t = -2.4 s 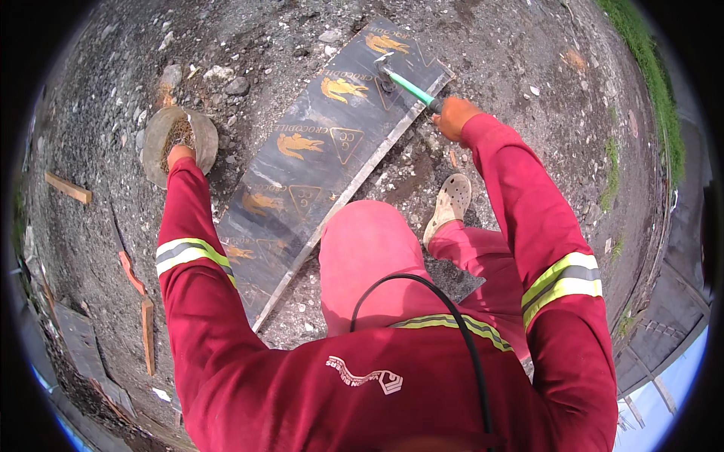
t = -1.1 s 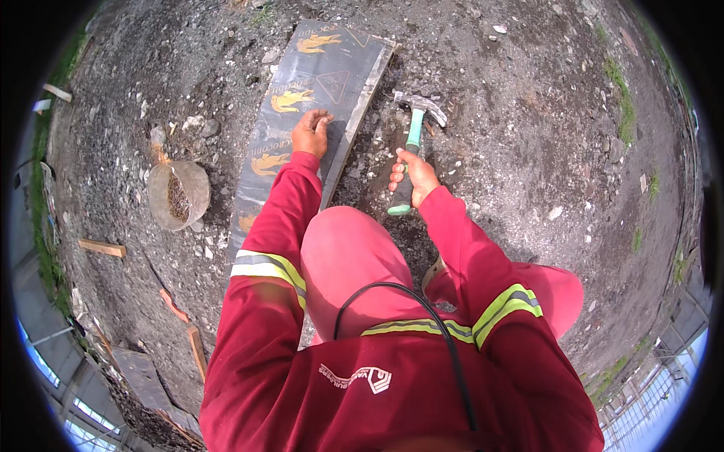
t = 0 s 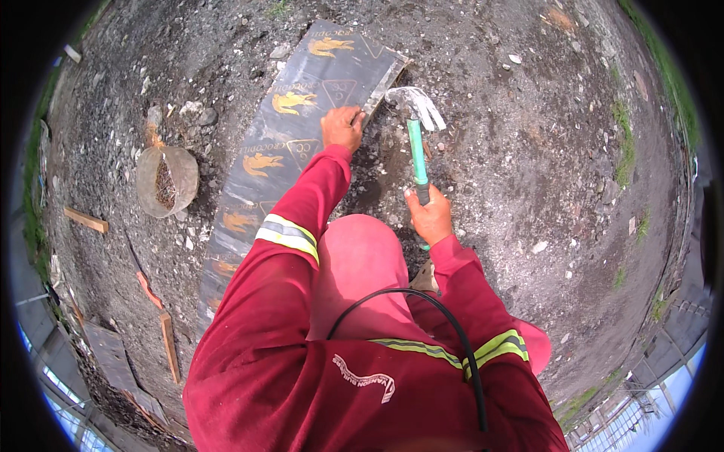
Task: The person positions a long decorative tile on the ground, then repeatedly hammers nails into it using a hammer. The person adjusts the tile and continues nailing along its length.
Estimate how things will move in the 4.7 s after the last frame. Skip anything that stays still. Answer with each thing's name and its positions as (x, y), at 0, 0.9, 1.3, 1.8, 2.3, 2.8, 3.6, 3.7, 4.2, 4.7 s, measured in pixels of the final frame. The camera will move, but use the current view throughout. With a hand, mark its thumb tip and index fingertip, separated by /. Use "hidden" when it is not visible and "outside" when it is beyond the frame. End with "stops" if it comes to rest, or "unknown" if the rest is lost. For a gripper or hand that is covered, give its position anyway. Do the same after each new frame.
claw hammer with green handle: (420, 162) (401, 149) (425, 182) (410, 176) (424, 146) (408, 154) (402, 137) (410, 87) (403, 141) (414, 107)
left hand: (362, 115)/(359, 112) (363, 120)/(359, 112) (344, 167)/(326, 119) (342, 164)/(326, 122) (340, 160)/(328, 122) stops
right hand: (407, 192)/(411, 196) (397, 185)/(402, 187) (417, 189)/(417, 200) (398, 177)/(400, 187) (413, 179)/(418, 186) (404, 174)/(410, 175) (412, 160)/(421, 158) (404, 129)/(416, 130) (407, 166)/(412, 166) (422, 140)/(432, 135)

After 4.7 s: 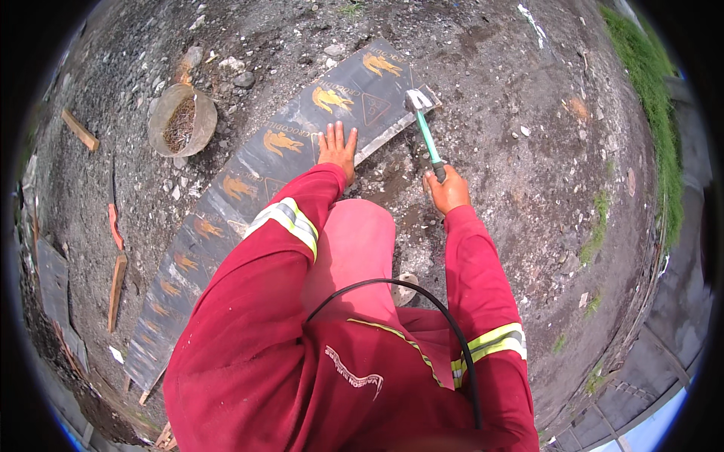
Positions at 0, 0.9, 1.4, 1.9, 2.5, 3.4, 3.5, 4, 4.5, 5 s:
claw hammer with green handle: (430, 144) (405, 108) (404, 101) (427, 109) (367, 247) (343, 259) (350, 265) (335, 233) (351, 238) (353, 250)
long dark board with yellow crocodile logos: (249, 190) (249, 190) (249, 190) (249, 190) (206, 251) (209, 247) stops
left hand: (349, 169)/(351, 129) (303, 359)/(298, 360) (273, 355)/(283, 355) (228, 305)/(235, 307) (226, 251)/(242, 254) stops
right hand: (427, 173)/(435, 172) (427, 106)/(425, 96) (424, 96)/(419, 85) (443, 124)/(452, 107) (382, 243)/(380, 226) (354, 258)/(353, 243) (359, 257)/(355, 243) (347, 237)/(348, 222) (366, 241)/(366, 227) (365, 247)/(364, 232)

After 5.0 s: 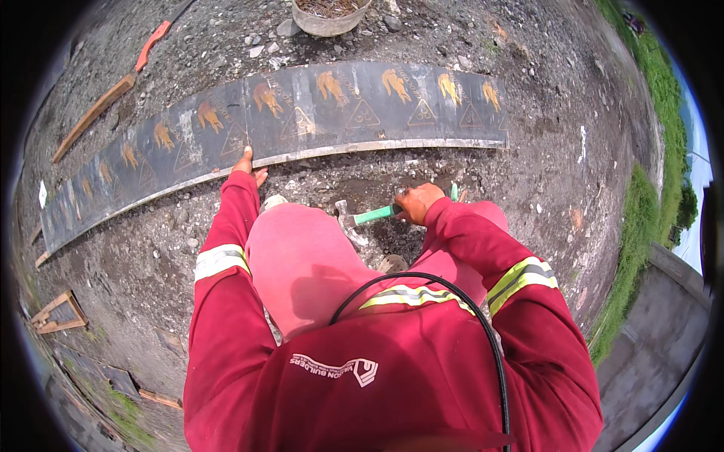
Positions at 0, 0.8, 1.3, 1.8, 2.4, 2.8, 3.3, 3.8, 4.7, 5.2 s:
claw hammer with green handle: (386, 211) (462, 147) (460, 148) (444, 145) (451, 151) (446, 146) (451, 171) (483, 153) (467, 158) (464, 198)
long dark board with yellow crocodile logos: (242, 121) (278, 97) stops
small bunch of metal nails: hidden hidden hidden hidden hidden hidden (315, 8) (452, 118) (439, 158) (404, 130)
left hand: (248, 143)/(254, 158) (260, 142)/(232, 117) (260, 133)/(248, 95) (262, 145)/(248, 96) (319, 24)/(319, 19) (317, 16)/(314, 12) outside (454, 108)/(452, 109) (439, 152)/(438, 156) (406, 133)/(405, 131)
right hand: (401, 214)/(405, 202) (471, 165)/(478, 174) (460, 174)/(465, 175) (449, 169)/(446, 175) (451, 175)/(455, 180) (446, 173)/(444, 175) (435, 163)/(429, 175) (463, 145)/(464, 150) (437, 161)/(443, 162) (442, 196)/(441, 201)

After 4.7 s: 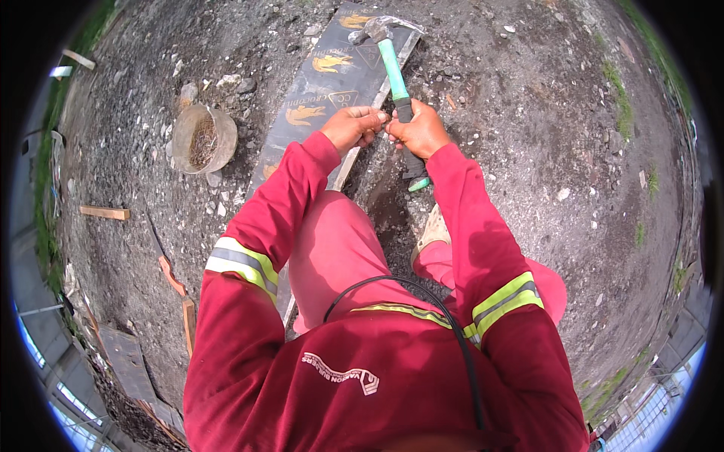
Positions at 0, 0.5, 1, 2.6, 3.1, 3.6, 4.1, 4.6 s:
claw hammer with green handle: (399, 93) (441, 116) (433, 149) (404, 150) (404, 157) (420, 147) (426, 141) (400, 147)
small bunch of metal nails: (385, 120) (354, 123) (367, 120) hidden hidden hidden hidden hidden
left hand: (378, 118)/(384, 118) (357, 123)/(356, 121) (370, 121)/(368, 120) (352, 162)/(315, 129) stops
right hand: (386, 126)/(392, 118) (425, 138)/(431, 139) (420, 171)/(424, 175) (401, 172)/(410, 174) (402, 172)/(409, 175) (401, 154)/(408, 158) (403, 147)/(408, 148) (413, 174)/(417, 169)

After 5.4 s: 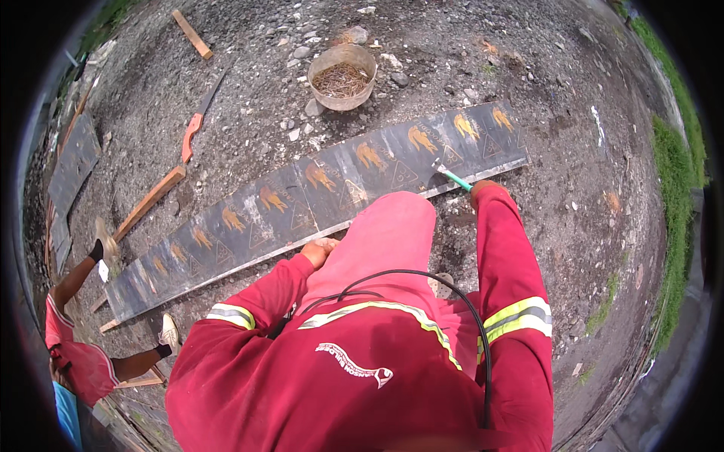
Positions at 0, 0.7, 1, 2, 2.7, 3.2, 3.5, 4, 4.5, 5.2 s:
claw hammer with green handle: (458, 181) (455, 137) (445, 138) (445, 144) (452, 206) (405, 286) (383, 243) (403, 242) (435, 252) (463, 219)
long dark board with yellow crocodile logos: (300, 203) (300, 203) (300, 203) (300, 203) (303, 182) (283, 198) (281, 197) (284, 191) (294, 187) (291, 185)
left hand: (335, 244)/(344, 246) (325, 317)/(324, 308) (321, 340)/(322, 333) (237, 305)/(235, 302) (282, 250)/(282, 245) (282, 247)/(279, 241) (281, 249)/(280, 243) (280, 251)/(278, 245) (335, 222)/(334, 216) (343, 226)/(343, 221)
right hand: (477, 201)/(478, 195) (480, 145)/(474, 136) (457, 136)/(455, 124) (454, 143)/(454, 135) (460, 218)/(472, 207) (418, 291)/(421, 280) (391, 249)/(397, 241) (411, 250)/(419, 240) (434, 268)/(441, 270) (449, 225)/(448, 234)

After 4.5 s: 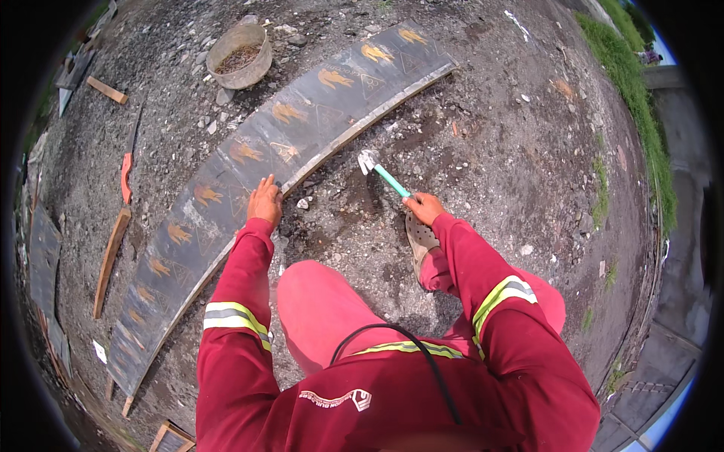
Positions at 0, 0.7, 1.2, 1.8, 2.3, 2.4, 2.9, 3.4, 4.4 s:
claw hammer with green handle: (396, 185) (409, 138) (406, 151) (417, 180) (372, 166) (371, 165) (390, 166) (388, 209) (347, 194)
small bunch of metal nails: hidden hidden (288, 179) (335, 134) (336, 136) (337, 136) (335, 135) hidden hidden
left hand: (280, 196)/(277, 192) (290, 199)/(288, 194) (291, 181)/(289, 176) (338, 134)/(335, 130) (339, 136)/(337, 134) (339, 136)/(337, 133) (339, 144)/(331, 129) (279, 206)/(260, 175) (281, 200)/(266, 172)
right hand: (401, 202)/(411, 204) (397, 150)/(401, 160) (397, 168)/(403, 178) (403, 198)/(408, 207) (366, 183)/(372, 191) (365, 182)/(372, 189) (383, 187)/(389, 197) (400, 218)/(414, 210) (357, 198)/(365, 184)

